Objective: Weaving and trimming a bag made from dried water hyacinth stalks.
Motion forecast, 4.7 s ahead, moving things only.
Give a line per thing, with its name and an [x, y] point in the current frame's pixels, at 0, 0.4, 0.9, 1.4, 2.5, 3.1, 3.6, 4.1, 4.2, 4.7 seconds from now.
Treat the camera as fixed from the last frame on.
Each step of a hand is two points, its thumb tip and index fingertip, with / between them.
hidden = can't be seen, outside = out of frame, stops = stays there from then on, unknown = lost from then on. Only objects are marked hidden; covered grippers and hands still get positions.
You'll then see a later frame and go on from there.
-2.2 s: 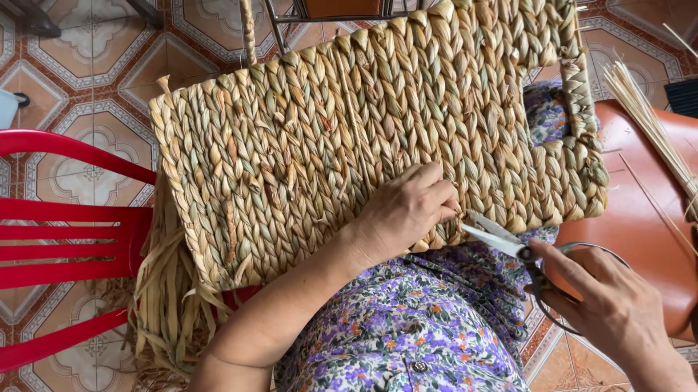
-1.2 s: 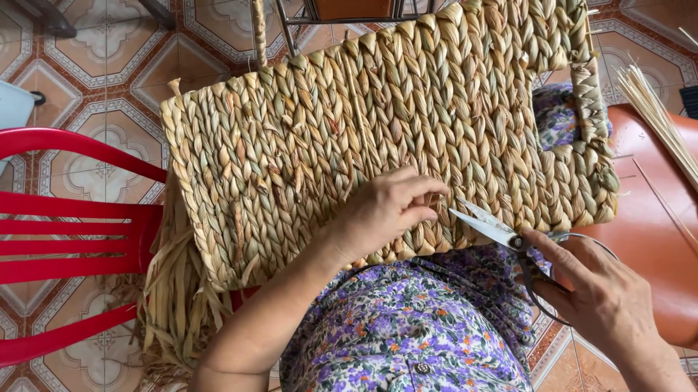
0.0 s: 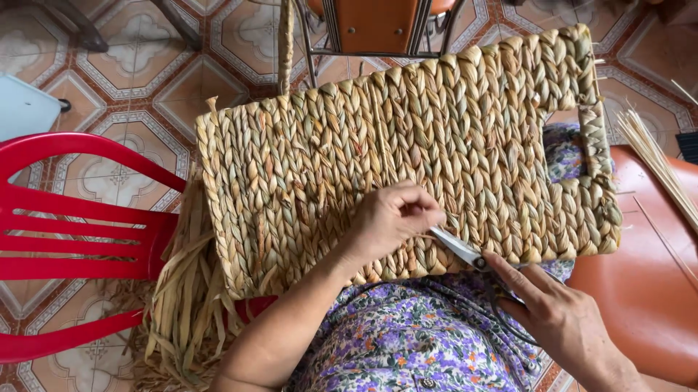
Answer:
metal scissors with dark handles: [480, 262] [519, 204] [427, 94] [418, 69] [455, 195] [430, 192] [445, 214] [441, 216] [460, 211] [486, 199]
woven water hyacinth bag panel: [406, 169] [410, 167] [404, 173] [401, 157] [401, 158] [408, 160] [408, 157] [394, 150] stops
left hand: [439, 221]/[432, 220] [353, 159]/[352, 145] [366, 61]/[359, 66] [362, 52]/[356, 61] [369, 159]/[366, 156] [357, 132]/[363, 138] [366, 183]/[367, 185] [357, 163]/[356, 165] [353, 176]/[352, 177] [417, 264]/[419, 234]
right hand: [498, 302]/[487, 249] [530, 254]/[531, 199] [444, 138]/[437, 86] [442, 107]/[436, 60] [482, 236]/[469, 185] [454, 234]/[437, 185] [474, 258]/[452, 204] [464, 258]/[447, 211] [477, 255]/[463, 211] [501, 243]/[498, 195]

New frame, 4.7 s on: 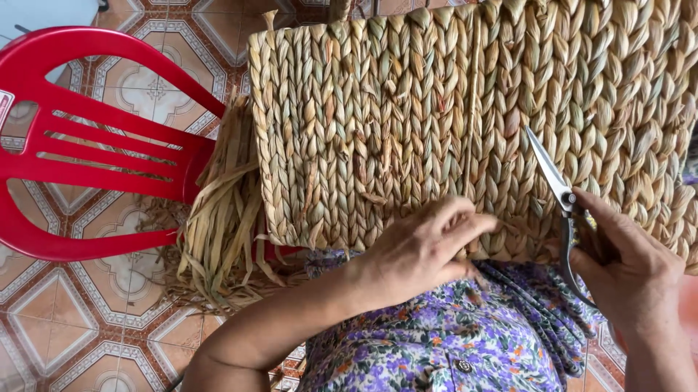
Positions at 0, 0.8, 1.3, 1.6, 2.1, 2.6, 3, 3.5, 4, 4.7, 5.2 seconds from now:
metal scissors with dark handles: [568, 199] [573, 237] [546, 268] [534, 264] [546, 267] [533, 258] [556, 237] [506, 133] [506, 125] [510, 120] [466, 92]
left hand: [473, 263]/[484, 232] [470, 242]/[460, 229] [469, 230]/[458, 227] [474, 214]/[464, 216] [472, 216]/[476, 203] [477, 218]/[466, 217] [462, 208]/[471, 207] [420, 102]/[414, 90] [416, 102]/[417, 89] [405, 77]/[395, 71] [409, 50]/[397, 50]
right hand: [572, 252]/[587, 199] [580, 282]/[596, 229] [567, 312]/[560, 256] [561, 312]/[549, 253] [568, 309]/[564, 257] [554, 306]/[548, 246] [570, 286]/[571, 235] [527, 185]/[520, 129] [571, 167]/[520, 127] [530, 178]/[524, 115] [486, 140]/[471, 80]

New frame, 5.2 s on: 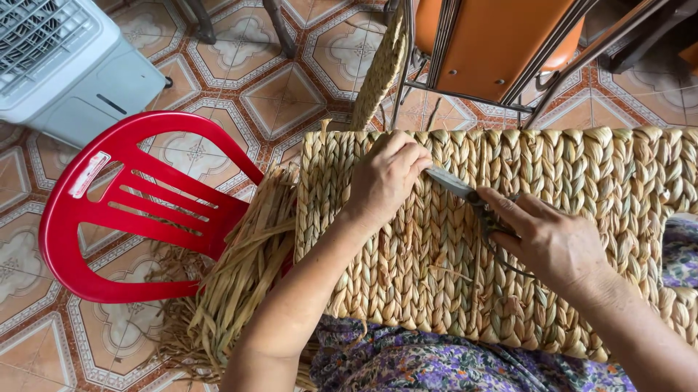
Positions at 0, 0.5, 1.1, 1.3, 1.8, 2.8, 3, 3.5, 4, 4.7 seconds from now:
metal scissors with dark handles: [476, 197] [490, 217] [469, 224] [479, 224] [477, 239] [466, 238] [467, 231] [447, 230] [442, 234] [438, 183]
woven water hyacinth bag panel: [496, 231] [493, 229] [495, 227] [497, 224] [497, 220] [499, 219] [500, 213] [497, 211] [503, 216] [493, 222]
left hand: [431, 160]/[422, 159] [418, 182]/[413, 169] [420, 188]/[411, 187] [400, 176]/[396, 178] [407, 210]/[409, 209] [390, 210]/[386, 207] [386, 194]/[389, 197] [388, 200]/[386, 200] [396, 194]/[391, 193] [377, 147]/[377, 149]
right hand: [491, 237]/[480, 189] [506, 259]/[497, 209] [491, 265]/[472, 219] [498, 267]/[482, 225] [505, 284]/[489, 234] [486, 279]/[470, 231] [487, 275]/[471, 225] [476, 270]/[453, 222] [467, 267]/[444, 226] [459, 226]/[450, 177]

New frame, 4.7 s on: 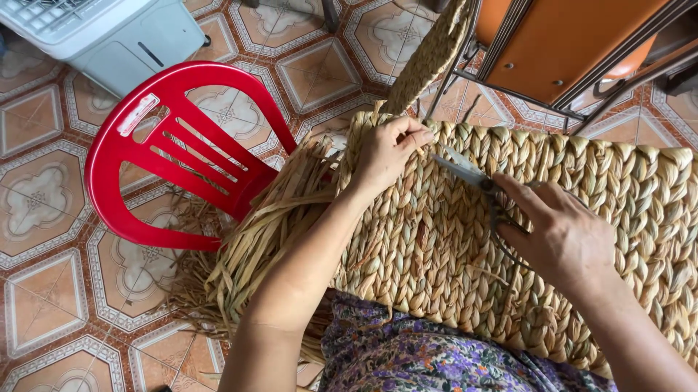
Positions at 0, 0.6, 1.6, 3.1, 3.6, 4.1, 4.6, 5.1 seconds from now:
metal scissors with dark handles: [486, 184] [478, 180] [406, 141] [460, 208] [463, 206] [482, 248] [475, 253] [477, 254]
woven water hyacinth bag panel: [534, 234] [527, 233] [517, 231] [532, 240] [532, 237] [530, 228] [526, 229] [533, 228]
left hand: [430, 135]/[428, 138] [355, 101]/[356, 101] [372, 108]/[369, 109] [397, 186]/[389, 184] [380, 159]/[376, 159] [414, 225]/[406, 213] [412, 219]/[409, 212] [409, 217]/[406, 212]
right hand: [499, 231]/[500, 180] [492, 221]/[486, 179] [421, 177]/[416, 133] [484, 248]/[468, 199] [483, 240]/[465, 200] [514, 293]/[492, 248] [508, 285]/[482, 245] [498, 298]/[479, 259]

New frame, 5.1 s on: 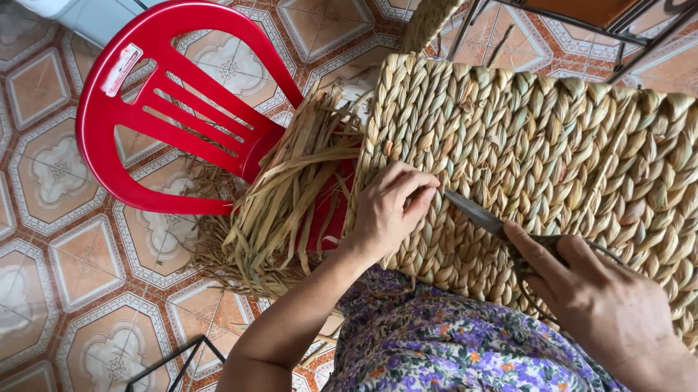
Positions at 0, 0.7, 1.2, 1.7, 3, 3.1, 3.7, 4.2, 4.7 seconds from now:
metal scissors with dark handles: [508, 232] [519, 224] [517, 214] [566, 255] [567, 220] [559, 214] [589, 230] [553, 268] [545, 271]
woven water hyacinth bag panel: [576, 201] [578, 208] [576, 212] [584, 213] [576, 217] [578, 221] [586, 212] [582, 204] [582, 206]
left hand: [432, 193]/[429, 187] [429, 180]/[421, 177] [424, 167]/[416, 166] [465, 207]/[464, 194] [483, 157]/[487, 140] [487, 157]/[483, 153] [447, 156]/[439, 158] [477, 226]/[474, 216] [477, 226]/[477, 217]
right hand: [532, 279]/[511, 237] [541, 277]/[529, 219] [527, 264]/[516, 215] [587, 308]/[592, 262] [577, 272]/[584, 220] [572, 273]/[577, 215] [593, 277]/[603, 232] [583, 321]/[570, 276] [591, 318]/[554, 273]

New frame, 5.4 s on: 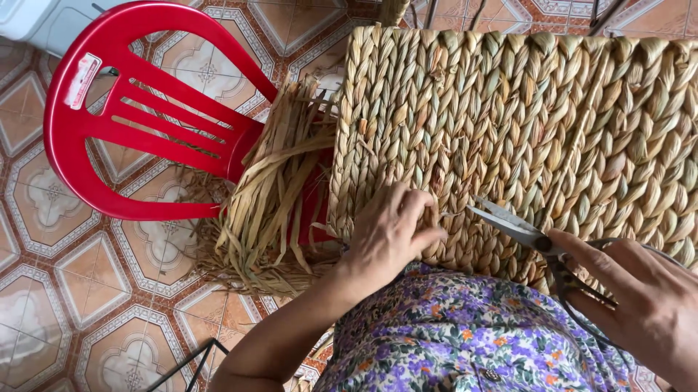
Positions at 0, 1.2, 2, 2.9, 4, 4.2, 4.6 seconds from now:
metal scissors with dark handles: [543, 244] [538, 249] [510, 261] [539, 270] [526, 273] [648, 236] [531, 235]
woven water hyacinth bag panel: [576, 161] [567, 149] [575, 152] [578, 154] [569, 142] [562, 141] [570, 157]
left hand: [446, 238]/[420, 205] [423, 200]/[429, 186] [449, 211]/[441, 206] [480, 224]/[471, 222] [458, 239]/[464, 229] [436, 231]/[440, 218] [395, 183]/[377, 180]
right hand: [563, 291]/[560, 235] [561, 301]/[552, 243] [547, 310]/[520, 254] [572, 321]/[554, 269] [566, 322]/[537, 271] [597, 321]/[581, 263] [548, 279]/[543, 222]

